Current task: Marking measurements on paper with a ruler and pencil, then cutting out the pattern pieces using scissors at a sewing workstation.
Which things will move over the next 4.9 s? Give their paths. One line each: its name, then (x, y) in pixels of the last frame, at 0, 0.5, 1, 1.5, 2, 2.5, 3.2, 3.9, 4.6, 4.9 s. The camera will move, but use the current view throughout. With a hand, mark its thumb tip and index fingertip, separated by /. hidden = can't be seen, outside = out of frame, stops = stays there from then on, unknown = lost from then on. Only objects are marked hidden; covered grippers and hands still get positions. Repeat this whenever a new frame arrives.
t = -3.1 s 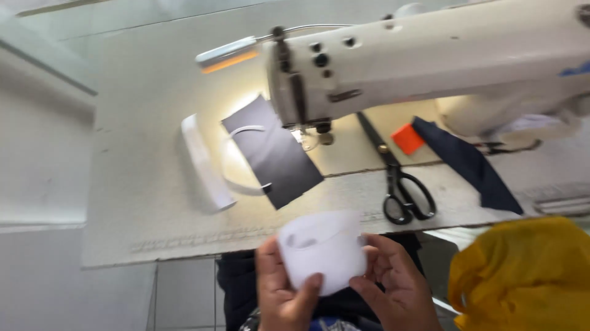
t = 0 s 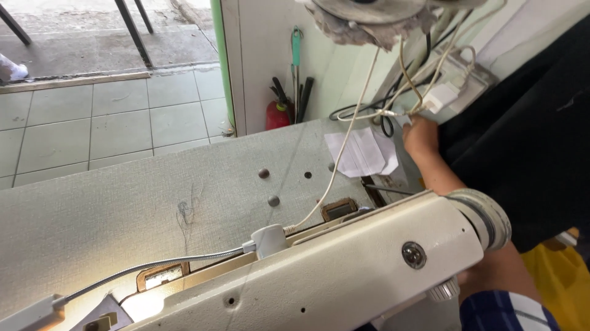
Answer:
right hand: (407, 121)/(411, 117) (453, 182)/(444, 159) unknown

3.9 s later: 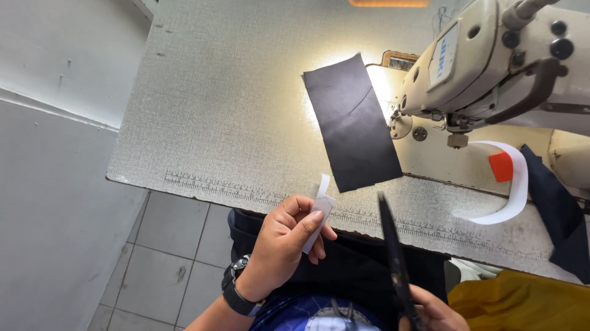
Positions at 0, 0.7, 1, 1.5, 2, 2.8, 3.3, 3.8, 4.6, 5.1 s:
black tailor scissors: (396, 267) (357, 270) (358, 270) (358, 272) (364, 285) (367, 290) (374, 293) (391, 266) (378, 230) (304, 166)
narrow white paper strip: (317, 217) (314, 217) (317, 217) (318, 217) (298, 227) (288, 243) (289, 242) (301, 214) (252, 188) (230, 209)
left hand: (320, 214)/(322, 218) (319, 221)/(316, 226) (322, 222)/(321, 227) (322, 224)/(321, 228) (309, 232)/(303, 241) (307, 249)/(284, 261) (306, 248)/(297, 257) (306, 218)/(311, 212) (239, 184)/(236, 173) (206, 198)/(206, 185)
right hand: (412, 327)/(398, 284) (370, 317)/(360, 281) (371, 320)/(361, 280) (368, 327)/(364, 281) outside/(370, 297) outside/(379, 303) outside/(386, 302) outside/(398, 278) (382, 294)/(386, 233) (322, 220)/(307, 171)

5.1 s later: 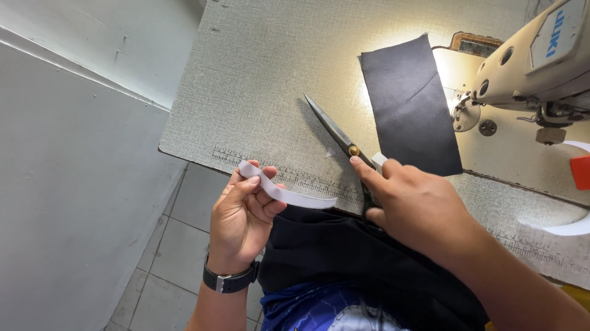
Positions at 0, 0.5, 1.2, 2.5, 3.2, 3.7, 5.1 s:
narrow white paper strip: (281, 194) (348, 203) (382, 234) (480, 240) (567, 186) (572, 180) (572, 180)
wide white paper strip with pencil lines: (576, 226) (576, 226) (576, 226) outside outside (459, 234) (286, 190)
left hand: (256, 180)/(256, 167) (304, 213)/(304, 217) (370, 276)/(362, 277) (449, 227)/(436, 234) (560, 231)/(555, 212) (415, 248)/(424, 241) (302, 213)/(310, 211)
right hand: (370, 215)/(359, 162) (401, 195)/(407, 181) (409, 188)/(419, 175) outside outside (429, 286)/(416, 270) (379, 212)/(377, 179)

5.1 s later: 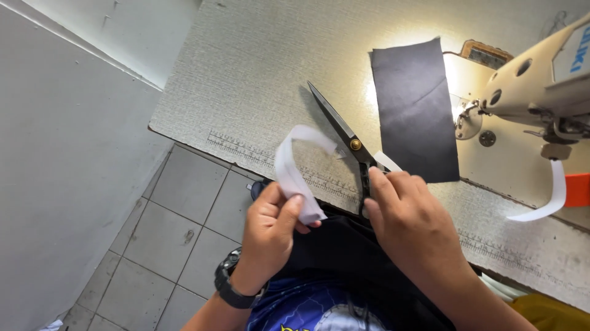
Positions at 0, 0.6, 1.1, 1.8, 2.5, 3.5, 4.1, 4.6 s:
black tailor scissors: (360, 152) (397, 248) (378, 282) (375, 280) (376, 280) (374, 278) (373, 276) (370, 274)
wide white paper strip with pencil lines: (289, 170) (310, 173) (311, 149) (307, 151) (306, 150) (313, 152) (315, 160) (316, 169)
left hand: (295, 198)/(304, 198) (321, 221)/(320, 232) (334, 209)/(331, 222) (335, 210)/(334, 221) (333, 208)/(334, 219) (335, 211)/(336, 221) (337, 216)/(340, 228) (332, 210)/(332, 229)
right hand: (371, 204)/(373, 171) (394, 314)/(400, 251) outside/(384, 295) outside/(377, 286) outside/(376, 287) outside/(374, 286) outside/(373, 284) outside/(371, 277)

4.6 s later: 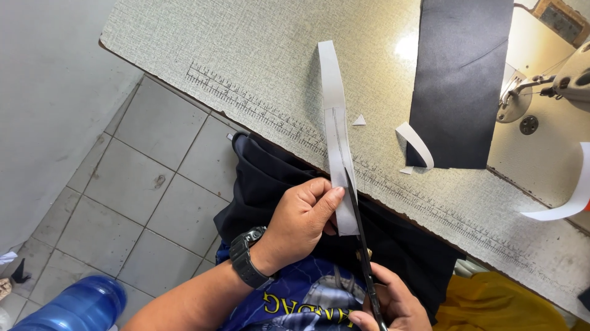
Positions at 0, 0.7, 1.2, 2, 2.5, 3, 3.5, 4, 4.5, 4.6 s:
wide white paper strip with pencil lines: (337, 141) (338, 152) (340, 157) (341, 165) (340, 170) (342, 175) (340, 170) (338, 178) (337, 178) (328, 181)
left hand: (342, 190)/(338, 212) (340, 188)/(336, 205) (341, 189)/(340, 205) (339, 183)/(337, 201) (342, 189)/(337, 208) (345, 198)/(339, 216) (335, 196)/(327, 198) (326, 185)/(320, 199) stops
right hand: (350, 314)/(365, 259) (350, 317)/(363, 264) (348, 317)/(365, 264) (347, 316)/(364, 265) (344, 314)/(358, 261) (340, 310)/(356, 257) (353, 315)/(363, 262) (370, 317)/(375, 259) (364, 316)/(372, 260) (365, 315)/(374, 258)

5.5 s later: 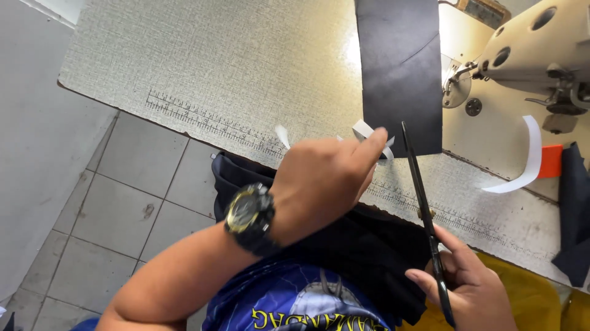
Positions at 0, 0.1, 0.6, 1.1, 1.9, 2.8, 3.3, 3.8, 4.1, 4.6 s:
black tailor scissors: (428, 221) (430, 221) (430, 220) (427, 219) (407, 194) (351, 212) (380, 216) (354, 258) (355, 248) (348, 251)
wide white paper strip with pencil lines: (283, 137) (289, 128) (274, 155) (242, 146) (316, 195) (343, 265) (324, 213) (323, 195) stops
short curled white paper offcut: (369, 134) (378, 143) hidden hidden hidden hidden hidden hidden hidden hidden
left hand: (362, 159)/(378, 136) (356, 147)/(369, 143) (364, 223)/(377, 169) (344, 191)/(344, 135) (303, 156)/(322, 154) (343, 277)/(338, 272) (323, 220)/(322, 229) (328, 201)/(327, 206) (328, 196)/(331, 209) (325, 191)/(320, 199)
right hand: (410, 277)/(429, 226) (412, 275)/(433, 228) (412, 275)/(437, 223) (410, 276)/(436, 224) (370, 263)/(401, 204) (351, 270)/(361, 214) (357, 281)/(382, 219) (364, 303)/(351, 262) (354, 311)/(355, 253) (355, 305)/(344, 255)

